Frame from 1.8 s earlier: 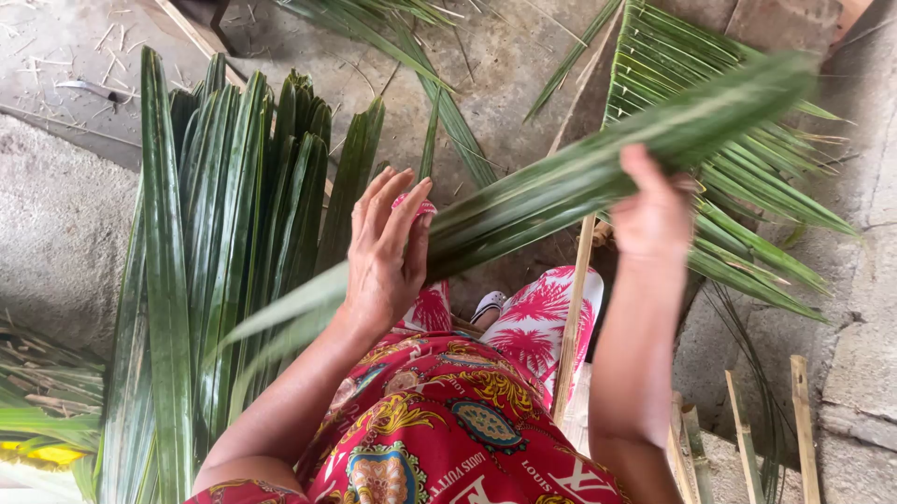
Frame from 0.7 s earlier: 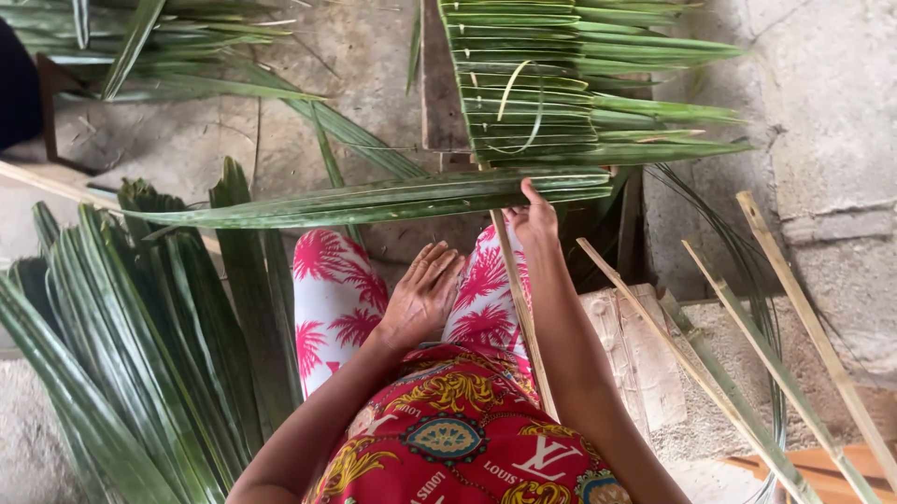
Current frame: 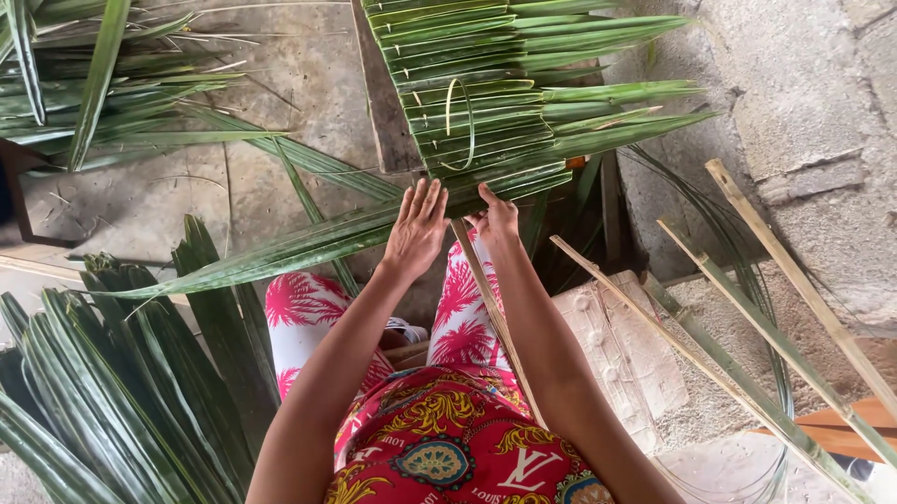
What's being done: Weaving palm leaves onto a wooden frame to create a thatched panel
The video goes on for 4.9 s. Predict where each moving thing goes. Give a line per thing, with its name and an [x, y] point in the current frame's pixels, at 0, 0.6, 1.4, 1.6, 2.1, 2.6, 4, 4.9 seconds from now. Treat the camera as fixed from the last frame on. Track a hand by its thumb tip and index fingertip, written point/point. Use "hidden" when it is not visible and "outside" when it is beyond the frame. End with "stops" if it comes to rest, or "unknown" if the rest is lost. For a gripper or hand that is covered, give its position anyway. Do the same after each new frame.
long green palm leaves: [364, 228] [370, 226] [366, 227] [366, 228] [365, 226] [367, 226] [471, 191] [496, 194]
left hand: [448, 219]/[444, 192] [453, 220]/[449, 192] [452, 220]/[449, 191] [452, 220]/[450, 192] [454, 217]/[452, 191] [453, 217]/[451, 190] [445, 192]/[434, 200] [449, 185]/[439, 190]
right hand: [479, 182]/[480, 191] [479, 182]/[478, 193] [478, 182]/[478, 193] [480, 181]/[480, 192] [484, 179]/[486, 191] [466, 182]/[470, 198] [453, 187]/[467, 198] [500, 189]/[503, 213]

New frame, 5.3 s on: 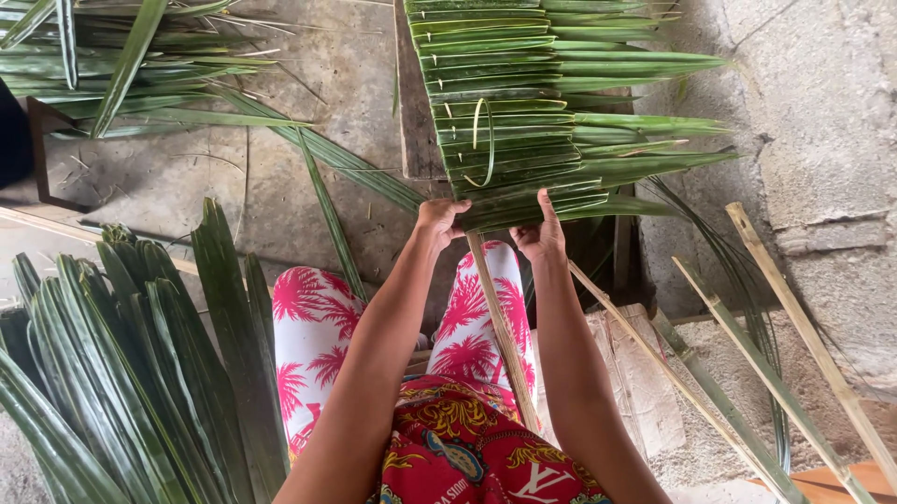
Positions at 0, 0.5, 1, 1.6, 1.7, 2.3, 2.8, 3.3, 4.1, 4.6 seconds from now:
long green palm leaves: [521, 210] [520, 207] [524, 216] [526, 215] [527, 215] [526, 207] [527, 205] [527, 205] [527, 198] [526, 193]
left hand: [474, 200]/[464, 202] [471, 199]/[463, 198] [469, 193]/[467, 191] [468, 229]/[484, 232] [466, 224]/[481, 231] [462, 222]/[484, 231] [461, 222]/[485, 231] [420, 194]/[428, 207] [466, 184]/[456, 202] [465, 183]/[457, 198]
right hand: [548, 186]/[530, 207] [535, 191]/[535, 207] [536, 207]/[540, 221] [542, 206]/[551, 226] [542, 206]/[552, 227] [539, 196]/[549, 213] [539, 192]/[549, 211] [539, 190]/[543, 205] [538, 181]/[539, 197] [496, 179]/[500, 205]

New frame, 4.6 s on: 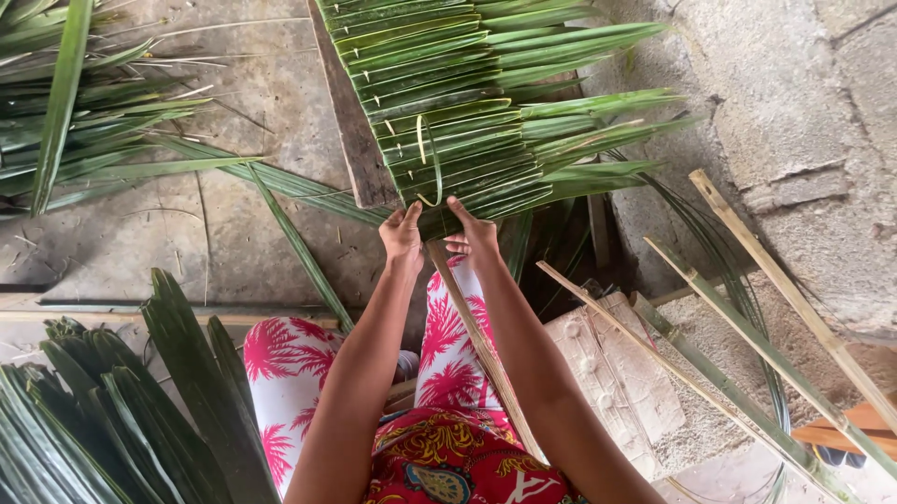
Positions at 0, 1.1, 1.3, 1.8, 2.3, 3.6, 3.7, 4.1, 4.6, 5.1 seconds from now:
thin pale binding strip: [430, 133] [436, 129] [434, 120] [442, 173] [445, 174] [466, 191] [457, 177] [451, 168] [455, 171] [445, 176]
thatched panel on bamboo stick: [448, 105] [452, 101] [453, 104] [461, 103] [463, 105] [462, 96] [461, 91] [459, 96] stops
left hand: [418, 205]/[414, 223] [426, 157]/[424, 156] [422, 143]/[424, 143] [421, 187]/[419, 191] [422, 194]/[421, 195] [421, 226]/[422, 229] [415, 256]/[411, 234] [403, 221]/[402, 216] [424, 220]/[427, 231] [424, 223]/[427, 228]
right hand: [449, 197]/[460, 220] [430, 200]/[444, 207] [432, 202]/[446, 208] [426, 194]/[449, 209] [431, 199]/[453, 211] [438, 180]/[447, 190] [439, 184]/[449, 191] [432, 184]/[440, 190] [430, 184]/[441, 195] [429, 189]/[443, 203]

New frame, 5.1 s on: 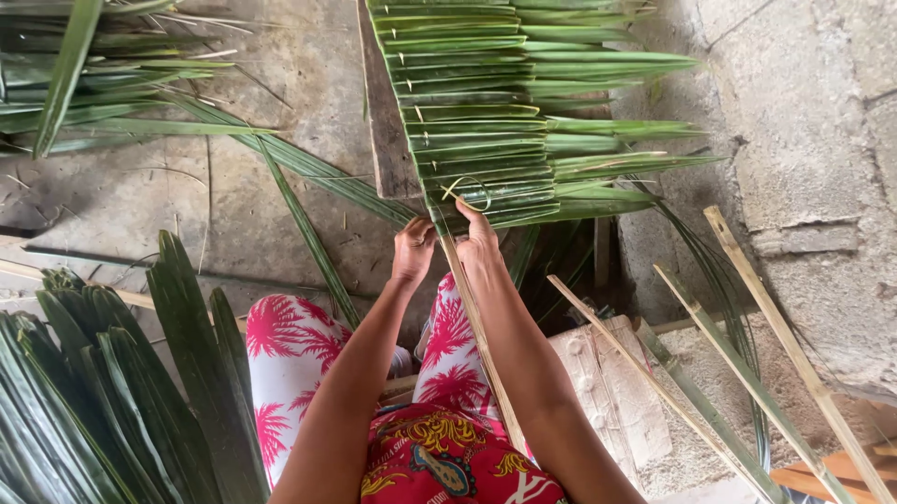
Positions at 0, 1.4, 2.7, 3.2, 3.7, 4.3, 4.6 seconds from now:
thin pale binding strip: [472, 183] [424, 250] [477, 402] [488, 153] [488, 154] [500, 150] [445, 145]
thatched panel on bamboo stick: [486, 108] [478, 94] [482, 97] [490, 121] [454, 121] stops
left hand: [437, 226]/[440, 232] [529, 361]/[525, 360] [585, 427]/[605, 450] [446, 94]/[448, 91] [462, 165]/[457, 163] [452, 169]/[462, 166] [425, 195]/[424, 177]
right hand: [446, 193]/[456, 208] [454, 185]/[460, 195] [460, 183]/[457, 198] [455, 240]/[451, 239] [506, 257]/[499, 255] [601, 410]/[591, 407] [572, 398]/[584, 373]

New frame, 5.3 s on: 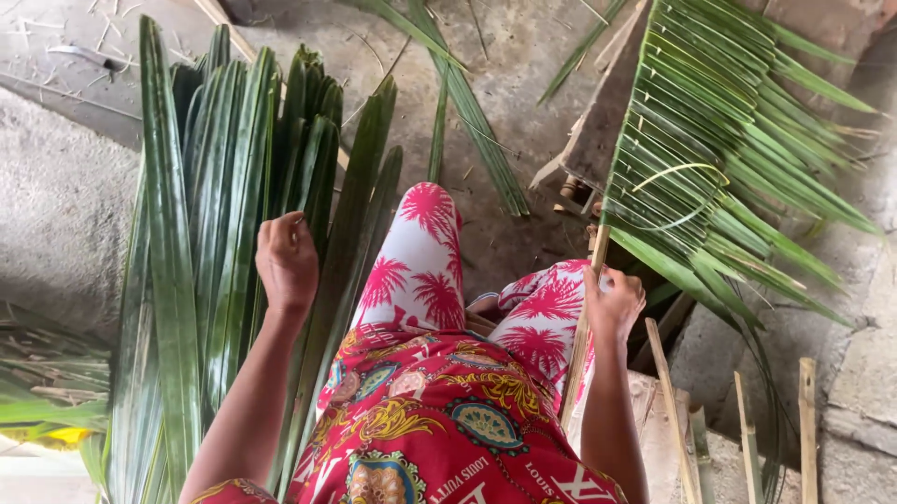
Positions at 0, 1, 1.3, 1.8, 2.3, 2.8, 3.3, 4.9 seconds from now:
long green palm leaf: [353, 196] [353, 196] [353, 206] [395, 270] [389, 282] [375, 294] [378, 269] [813, 75]
long green palm leaf: [378, 224] [378, 224] [378, 224] [378, 224] [337, 229] [293, 296] [334, 272] [812, 68]
left hand: [302, 226]/[302, 219] [337, 258]/[325, 256] [336, 260]/[327, 260] [375, 270]/[365, 276] [367, 281]/[346, 269] [342, 278]/[323, 263] [357, 246]/[358, 228] [466, 257]/[463, 217]
right hand: [588, 272]/[603, 276] [592, 224]/[620, 222] [448, 235]/[447, 226] [416, 234]/[421, 228] [406, 249]/[396, 223] [392, 256]/[381, 235] [395, 236]/[396, 226] outside

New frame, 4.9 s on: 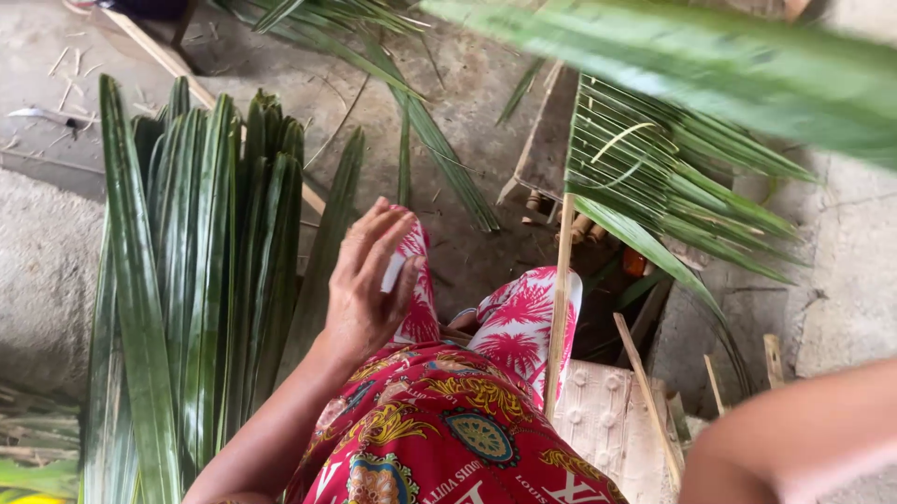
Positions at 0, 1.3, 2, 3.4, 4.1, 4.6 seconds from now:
long green palm leaf: [715, 70] [509, 210] [493, 215] [494, 216] [576, 233] [601, 242]
long green palm leaf: [708, 63] [596, 208] [585, 204] [580, 208] [656, 225] [693, 230]
left hand: [423, 257]/[415, 220] [566, 230]/[580, 207] [565, 225]/[573, 205] [529, 215]/[529, 215] [556, 221]/[542, 225] [568, 220]/[556, 220]
right hand: [888, 210]/outside [595, 224]/[597, 239] [574, 214]/[569, 229] [576, 215]/[571, 231] [565, 219]/[560, 236] [620, 239]/[579, 263]

